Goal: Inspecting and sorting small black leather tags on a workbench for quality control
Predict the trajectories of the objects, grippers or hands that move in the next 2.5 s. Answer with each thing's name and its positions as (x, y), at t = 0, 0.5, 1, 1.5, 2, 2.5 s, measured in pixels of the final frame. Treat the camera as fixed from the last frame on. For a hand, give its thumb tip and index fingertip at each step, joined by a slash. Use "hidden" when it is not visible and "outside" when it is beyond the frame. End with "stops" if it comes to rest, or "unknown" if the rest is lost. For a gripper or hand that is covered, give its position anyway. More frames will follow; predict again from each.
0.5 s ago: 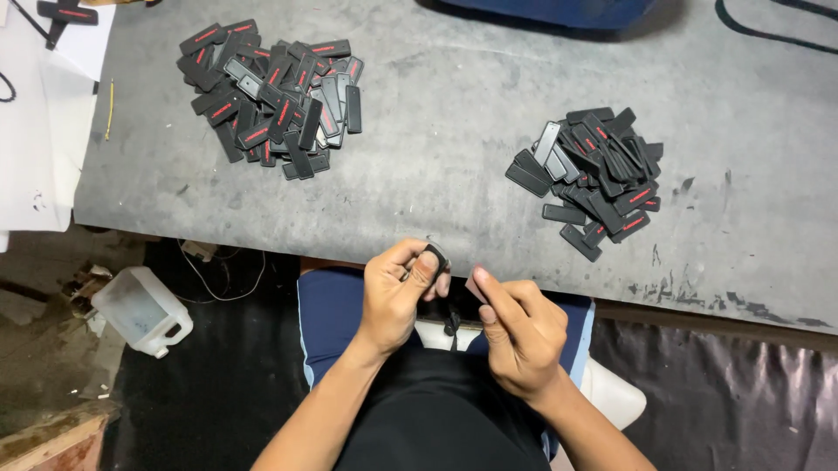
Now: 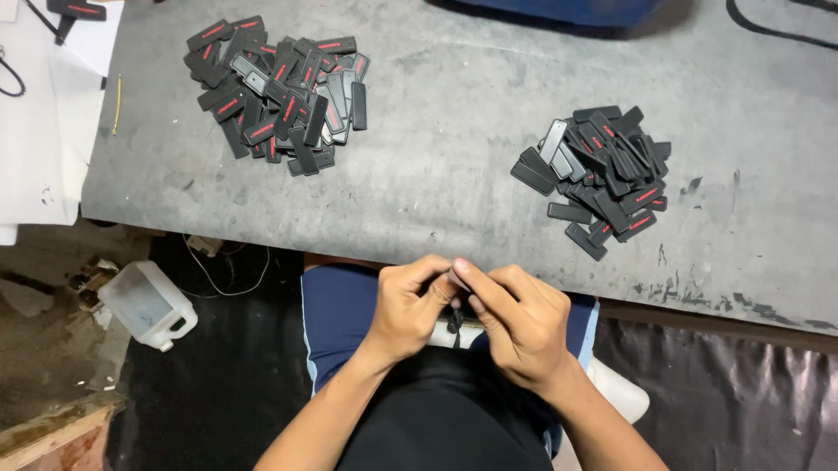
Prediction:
black leather tag: (443, 281) (457, 292) (450, 260) (451, 266) (456, 266) (458, 270)
small pinkish-gray sandpaper piece: (458, 279) (525, 278) (486, 288) (446, 278) (448, 289) (440, 302)
left hand: (465, 272)/(469, 285) (475, 293)/(475, 286) (443, 256)/(458, 274) (440, 257)/(456, 291) (449, 255)/(445, 287) (453, 257)/(438, 286)
right hand: (474, 297)/(457, 267) (492, 295)/(514, 234) (467, 298)/(483, 268) (464, 302)/(449, 268) (466, 308)/(452, 274) (453, 320)/(444, 289)

